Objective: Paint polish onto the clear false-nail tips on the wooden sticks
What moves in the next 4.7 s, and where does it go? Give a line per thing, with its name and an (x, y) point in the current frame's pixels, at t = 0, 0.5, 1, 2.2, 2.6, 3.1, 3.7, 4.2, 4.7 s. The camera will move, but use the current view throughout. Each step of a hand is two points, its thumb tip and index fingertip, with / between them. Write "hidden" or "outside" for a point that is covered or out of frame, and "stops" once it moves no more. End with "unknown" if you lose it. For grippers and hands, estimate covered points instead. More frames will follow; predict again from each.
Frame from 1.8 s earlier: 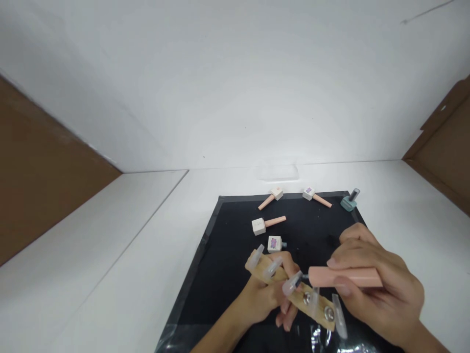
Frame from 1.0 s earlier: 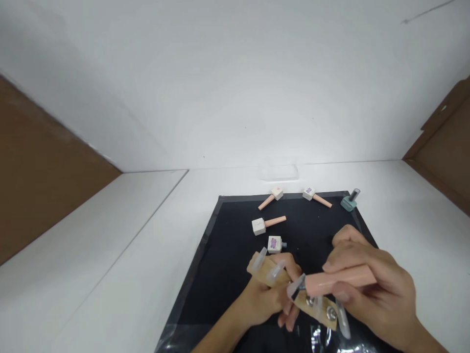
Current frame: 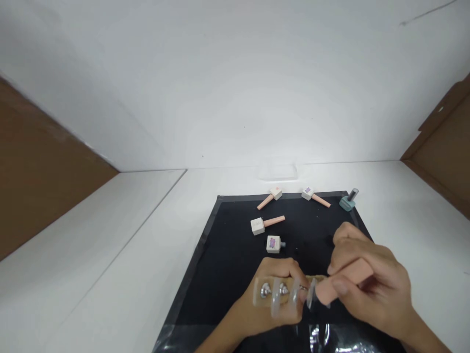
wooden stick with clear false-nail tips: (292, 291) (294, 292) (294, 294) (274, 255) (266, 253) (263, 272) (254, 280) (250, 275) (250, 275)
pink polish cap with brush: (343, 281) (349, 271) (338, 285) (321, 224) (312, 230) (342, 227) (321, 264) (321, 262) (309, 281)
left hand: (310, 296)/(300, 302) (312, 301)/(305, 301) (314, 310)/(306, 303) (273, 248)/(277, 254) (276, 251)/(278, 239) (289, 269)/(285, 277) (284, 276)/(276, 282) (279, 266)/(273, 276) (277, 265)/(276, 283)
right hand: (327, 264)/(340, 291) (332, 257)/(341, 281) (322, 266)/(335, 291) (316, 230)/(305, 220) (299, 261)/(305, 235) (350, 224)/(333, 228) (326, 270)/(316, 262) (331, 266)/(316, 265) (313, 276)/(288, 274)

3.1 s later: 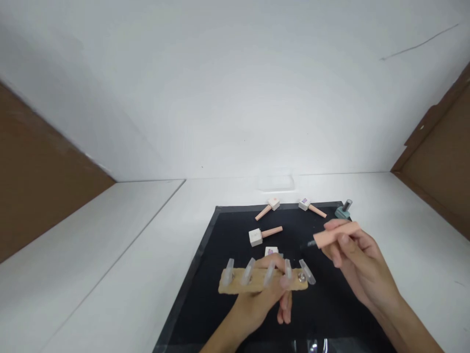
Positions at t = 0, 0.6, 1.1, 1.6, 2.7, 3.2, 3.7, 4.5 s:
wooden stick with clear false-nail tips: (265, 279) (258, 287) (254, 283) (253, 283) (252, 280) (252, 281) (253, 282) (256, 284)
pink polish cap with brush: (335, 234) (318, 267) (318, 265) (308, 282) (297, 282) (297, 283) (304, 276) (307, 276)
left hand: (289, 275)/(286, 284) (285, 281)/(278, 289) (280, 273)/(275, 284) (279, 272)/(277, 291) (278, 271)/(278, 295) (276, 272)/(274, 297) (280, 274)/(274, 296) (284, 273)/(275, 286)
right hand: (341, 232)/(327, 235) (322, 272)/(313, 266) (326, 268)/(313, 268) (311, 279)/(290, 276) (314, 286)/(292, 310) (313, 287)/(295, 312) (306, 272)/(288, 273) (310, 270)/(296, 275)

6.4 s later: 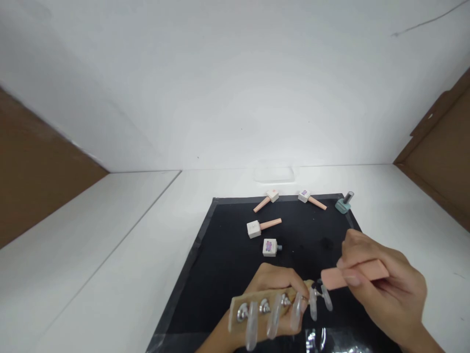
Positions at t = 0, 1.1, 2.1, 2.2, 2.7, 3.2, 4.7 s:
wooden stick with clear false-nail tips: (280, 303) (310, 265) (328, 293) stops
pink polish cap with brush: (352, 275) (360, 252) (387, 270) (408, 270) (373, 335) (339, 329) (333, 254)
left hand: (306, 312)/(306, 315) (320, 310)/(307, 291) (290, 255)/(287, 239) (277, 248)/(288, 234) (264, 245)/(293, 235) (268, 250)/(291, 235) (280, 262)/(282, 236)
right hand: (339, 266)/(340, 283) (345, 276)/(353, 252) (379, 290)/(373, 281) (409, 280)/(381, 264) (367, 325)/(341, 322) (333, 315)/(306, 315) (340, 238)/(328, 257)

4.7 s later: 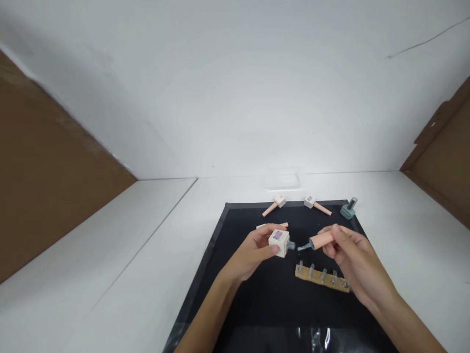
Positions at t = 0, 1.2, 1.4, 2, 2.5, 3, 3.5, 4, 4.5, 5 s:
pink polish cap with brush: (323, 239) (324, 243) (329, 240) (332, 229) (329, 229) (330, 229) stops
uncapped white polish bottle with purple label: (279, 243) (280, 241) (278, 241) (268, 233) (271, 243) (271, 244) (273, 243) (279, 238) (280, 236) (283, 236)
left hand: (283, 248)/(286, 230) (281, 245)/(286, 230) (279, 244)/(281, 231) (270, 239)/(271, 229) (269, 248)/(278, 241) (266, 250)/(284, 225) (260, 243)/(281, 233) (263, 234)/(288, 224) (266, 240)/(288, 223) (277, 238)/(291, 225)
right hand: (326, 225)/(321, 244) (323, 243)/(313, 246) (327, 238)/(319, 242) (329, 226)/(325, 225) (327, 225)/(322, 225) (327, 226)/(322, 226) (328, 226)/(323, 226) (331, 227)/(324, 225) stops

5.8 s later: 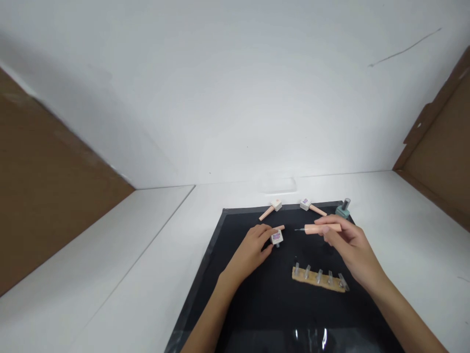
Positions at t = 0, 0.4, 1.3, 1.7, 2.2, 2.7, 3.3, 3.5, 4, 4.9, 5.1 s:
wooden stick with clear false-nail tips: (319, 279) (319, 279) (306, 260) (269, 257) (273, 265) (274, 266) (278, 275) (292, 290) (291, 291) (287, 284) (284, 281)
pink polish cap with brush: (321, 228) (330, 223) (338, 246) (312, 236) (296, 244) (302, 246) (308, 239) (318, 245) (307, 259) (312, 251) (309, 259)
left hand: (270, 242)/(282, 230) (274, 264)/(289, 244) (299, 281)/(296, 246) (278, 256)/(279, 255) (285, 266)/(282, 267) (287, 268)/(282, 269) (285, 276)/(287, 278) (300, 294)/(298, 294) (299, 303)/(296, 299) (299, 292)/(295, 290) (301, 299)/(294, 285)
right hand: (319, 224)/(313, 225) (329, 216)/(324, 219) (326, 265)/(335, 247) (302, 257)/(305, 233) (294, 239)/(292, 254) (299, 245)/(298, 258) (323, 229)/(317, 253) (317, 235)/(316, 253) (300, 249)/(308, 273) (305, 241)/(312, 271) (302, 252)/(309, 274)

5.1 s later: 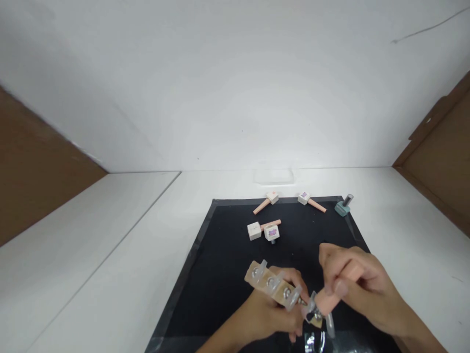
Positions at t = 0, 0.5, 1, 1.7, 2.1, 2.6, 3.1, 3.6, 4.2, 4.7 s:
wooden stick with clear false-nail tips: (287, 294) (285, 297) (285, 302) (277, 296) (276, 289) (278, 288) (278, 286) (280, 288) (282, 292) (281, 303)
pink polish cap with brush: (338, 288) (335, 287) (335, 277) (341, 276) (339, 271) (339, 272) (337, 273) (334, 278) (337, 289) (345, 272)
left hand: (318, 332)/(302, 304) (307, 312)/(298, 309) (304, 311)/(300, 313) (306, 320)/(294, 306) (296, 306)/(288, 296) (291, 300)/(285, 295) (289, 298)/(285, 292) (291, 301)/(285, 295) (302, 314)/(290, 301) (304, 342)/(293, 312)
right hand: (330, 280)/(335, 307) (321, 277)/(339, 311) (322, 265)/(338, 299) (336, 266)/(331, 287) (337, 267)/(324, 281) (336, 270)/(322, 278) (333, 271)/(321, 276) (330, 279)/(312, 285) (340, 286)/(323, 294) (340, 262)/(335, 291)

